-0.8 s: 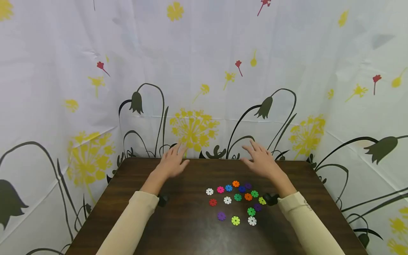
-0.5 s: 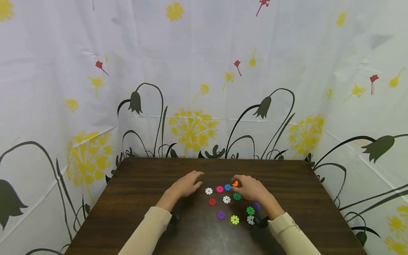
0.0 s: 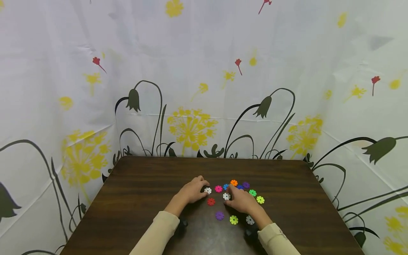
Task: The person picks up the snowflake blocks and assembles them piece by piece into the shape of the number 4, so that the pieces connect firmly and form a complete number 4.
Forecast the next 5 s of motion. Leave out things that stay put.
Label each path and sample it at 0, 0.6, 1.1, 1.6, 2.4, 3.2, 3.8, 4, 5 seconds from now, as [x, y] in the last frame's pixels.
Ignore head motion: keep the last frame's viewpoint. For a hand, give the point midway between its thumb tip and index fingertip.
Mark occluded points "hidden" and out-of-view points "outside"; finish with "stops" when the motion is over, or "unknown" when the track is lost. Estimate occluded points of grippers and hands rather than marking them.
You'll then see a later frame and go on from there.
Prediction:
white snowflake block: [208, 191] [207, 193] [209, 185] [210, 184] [209, 177] [192, 170] [194, 170] [195, 170] [201, 170]
white snowflake block: [227, 196] [226, 199] [224, 186] [217, 184] [215, 178] [199, 170] [201, 172] [202, 172] [207, 170]
pink snowflake block: [219, 188] [219, 188] [219, 188] [219, 188] [219, 188] [218, 190] [218, 193] [218, 187] [217, 168]
left hand: [201, 189] [199, 190] [201, 185] [202, 184] [203, 179] [189, 170] [191, 171] [192, 171] [196, 169]
right hand: [217, 197] [220, 196] [218, 186] [212, 184] [210, 179] [210, 187] [211, 192] [211, 185] [210, 168]

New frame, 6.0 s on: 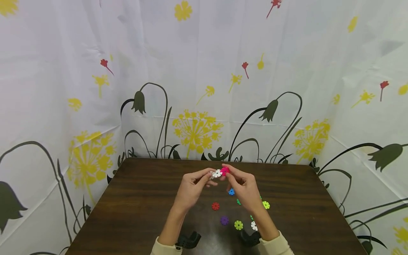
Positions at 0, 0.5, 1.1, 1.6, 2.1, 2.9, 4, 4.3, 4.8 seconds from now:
white snowflake block: [212, 175] [203, 177] [194, 179] [193, 180] [188, 184] [191, 188] hidden hidden hidden
white snowflake block: [217, 173] [208, 173] [198, 177] [198, 178] [192, 182] [195, 187] [202, 185] [201, 184] [199, 180]
pink snowflake block: [225, 171] [216, 171] [202, 173] [202, 175] [199, 177] [203, 182] [209, 182] [209, 181] [207, 177]
red snowflake block: [215, 206] [215, 206] [215, 206] [215, 206] [214, 206] [214, 205] [219, 182] [217, 181] [214, 177]
left hand: [206, 172] [198, 172] [194, 175] [194, 175] [192, 177] [196, 182] [204, 183] [202, 182] [200, 178]
right hand: [216, 169] [209, 173] [206, 204] [210, 203] [208, 206] [208, 201] [213, 182] [210, 181] [210, 187]

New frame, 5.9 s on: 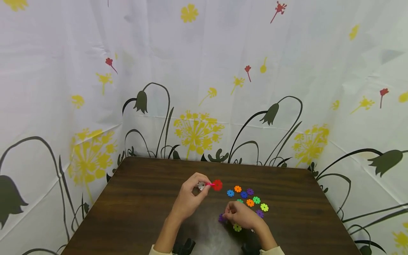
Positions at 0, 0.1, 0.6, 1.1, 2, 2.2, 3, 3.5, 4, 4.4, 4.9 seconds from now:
white snowflake block: hidden hidden [193, 190] [194, 190] [197, 191] [197, 190] [172, 183] [175, 184] [183, 186] [188, 186] [189, 186]
white snowflake block: [201, 186] [200, 186] [197, 189] [198, 189] [201, 190] [201, 188] [176, 181] [179, 182] [186, 183] [191, 184] [193, 185]
pink snowflake block: [210, 184] [209, 183] [205, 186] [207, 186] [210, 188] [209, 186] [183, 177] [187, 178] [195, 180] [200, 182] [201, 181]
red snowflake block: [217, 185] [216, 185] [213, 188] [214, 187] [217, 190] [216, 189] [190, 177] [194, 177] [202, 180] [207, 181] [208, 182]
purple snowflake block: [222, 218] [221, 214] [226, 188] [224, 186] [224, 189] [224, 187] [198, 173] [201, 174] [209, 177] [214, 179] [215, 180]
light blue snowflake block: [230, 193] [230, 193] hidden hidden hidden hidden [230, 193] [229, 195] [225, 186] [224, 179] [223, 179]
left hand: [202, 185] [201, 185] [199, 186] [200, 186] [203, 187] [203, 185] [178, 177] [182, 178] [189, 180] [193, 181] [194, 182]
right hand: [216, 214] [215, 211] [220, 188] [218, 186] [217, 187] [217, 186] [222, 191] [223, 196] [220, 187] [220, 181] [219, 180]

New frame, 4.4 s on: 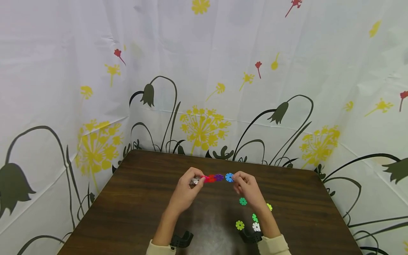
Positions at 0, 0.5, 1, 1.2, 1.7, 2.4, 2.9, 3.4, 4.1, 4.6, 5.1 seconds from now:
white snowflake block: [196, 181] [197, 181] [198, 181] [198, 181] [198, 182] [199, 173] [199, 172] [200, 178] stops
pink snowflake block: [205, 178] [206, 178] [206, 178] [206, 177] [205, 178] [206, 171] [205, 170] [208, 175] stops
red snowflake block: [212, 178] [213, 179] [213, 179] [213, 178] [212, 178] [212, 171] [213, 170] [216, 174] stops
dark green snowflake block: [243, 201] [243, 201] [243, 201] [243, 201] [243, 201] [243, 201] [243, 201] [243, 200] [239, 190] [243, 175] [241, 174]
left hand: [198, 178] [199, 179] [199, 179] [199, 178] [199, 178] [198, 169] [198, 167] [201, 176] stops
right hand: [225, 178] [224, 178] [221, 178] [221, 179] [220, 178] [226, 176] [232, 195] [234, 197] [233, 188] [236, 172] [234, 172]

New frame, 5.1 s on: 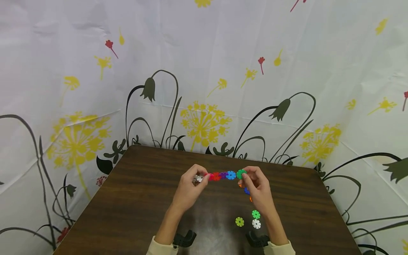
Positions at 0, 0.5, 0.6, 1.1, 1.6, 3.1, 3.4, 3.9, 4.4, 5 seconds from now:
white snowflake block: [196, 179] [199, 180] [200, 181] [200, 181] [215, 189] [211, 172] [211, 174] [212, 172] [220, 178] [218, 179]
white snowflake block: [200, 178] [202, 180] [203, 180] [204, 180] [218, 186] [206, 170] [206, 170] [207, 169] [217, 174] [217, 177]
pink snowflake block: [209, 176] [211, 177] [212, 178] [213, 177] [221, 182] [202, 165] [202, 164] [203, 164] [215, 168] [215, 172]
red snowflake block: [216, 176] [218, 178] [220, 178] [221, 178] [227, 179] [197, 160] [198, 159] [197, 158] [211, 163] [213, 168]
purple snowflake block: [224, 175] [227, 176] [227, 176] [229, 175] [231, 174] [192, 157] [193, 155] [192, 154] [208, 158] [211, 162]
light blue snowflake block: [231, 175] [234, 176] [235, 175] [237, 173] [236, 172] [186, 153] [188, 150] [187, 150] [205, 153] [208, 159]
dark green snowflake block: [241, 174] [241, 174] [242, 173] [244, 171] [241, 167] [180, 149] [181, 144] [180, 144] [200, 146] [205, 152]
yellow snowflake block: [240, 222] [240, 222] [240, 222] [240, 222] [240, 222] [240, 221] [236, 218] [232, 184] [228, 172] [221, 177]
left hand: [201, 175] [204, 176] [206, 176] [207, 176] [213, 184] [206, 177] [205, 177] [204, 176] [210, 182] [210, 182]
right hand: [234, 173] [235, 173] [236, 172] [237, 170] [236, 166] [231, 220] [230, 214] [226, 184] [223, 172] [216, 175]

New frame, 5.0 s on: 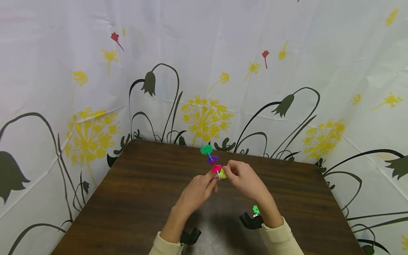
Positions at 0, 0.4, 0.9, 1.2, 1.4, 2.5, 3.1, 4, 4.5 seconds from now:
light blue snowflake block: [210, 156] [215, 158] [208, 161] [211, 154] [213, 157] [217, 153] [207, 152] [213, 148] [212, 146]
dark green snowflake block: [207, 149] [213, 152] [204, 156] [209, 147] [211, 150] [214, 145] [203, 144] [212, 139] [211, 137]
yellow snowflake block: hidden hidden hidden hidden hidden [269, 197] [262, 192] [233, 170] [227, 171]
right hand: [218, 173] [216, 171] [214, 169] [216, 171] [220, 171] [260, 196] [254, 191] [226, 170] [221, 170]

